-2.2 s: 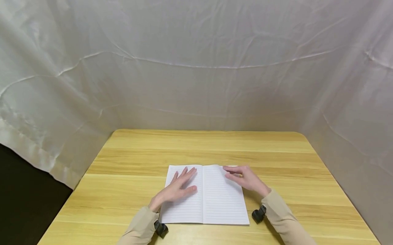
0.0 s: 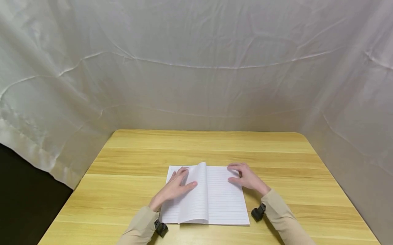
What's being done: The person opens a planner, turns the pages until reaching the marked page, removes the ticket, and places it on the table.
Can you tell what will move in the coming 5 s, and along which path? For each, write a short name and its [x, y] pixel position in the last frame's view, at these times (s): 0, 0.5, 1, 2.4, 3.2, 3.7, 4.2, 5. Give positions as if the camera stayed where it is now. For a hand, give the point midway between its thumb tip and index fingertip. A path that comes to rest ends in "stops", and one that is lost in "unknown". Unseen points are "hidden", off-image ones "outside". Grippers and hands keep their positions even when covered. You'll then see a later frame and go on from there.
left hand: [193, 176] [191, 178] [199, 181] [199, 181] [202, 175] [205, 179] [201, 178] [190, 179]
right hand: [229, 174] [230, 171] [228, 171] [229, 169] [222, 181] [220, 184] [221, 181] [226, 175]

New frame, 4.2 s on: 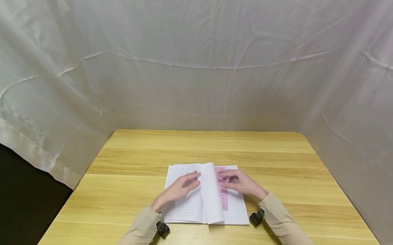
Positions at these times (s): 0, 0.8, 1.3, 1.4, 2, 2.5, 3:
left hand: [201, 178] [190, 179] [185, 182] [185, 183] [189, 184] [189, 183] unknown
right hand: [221, 181] [226, 175] [225, 175] [224, 176] [224, 178] [222, 177] [223, 182]

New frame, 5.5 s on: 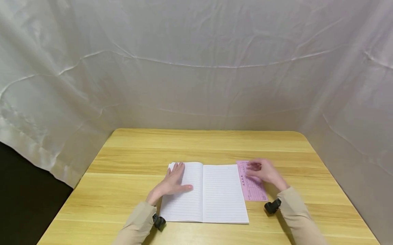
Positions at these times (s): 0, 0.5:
left hand: [189, 174] [185, 164]
right hand: [247, 170] [231, 179]

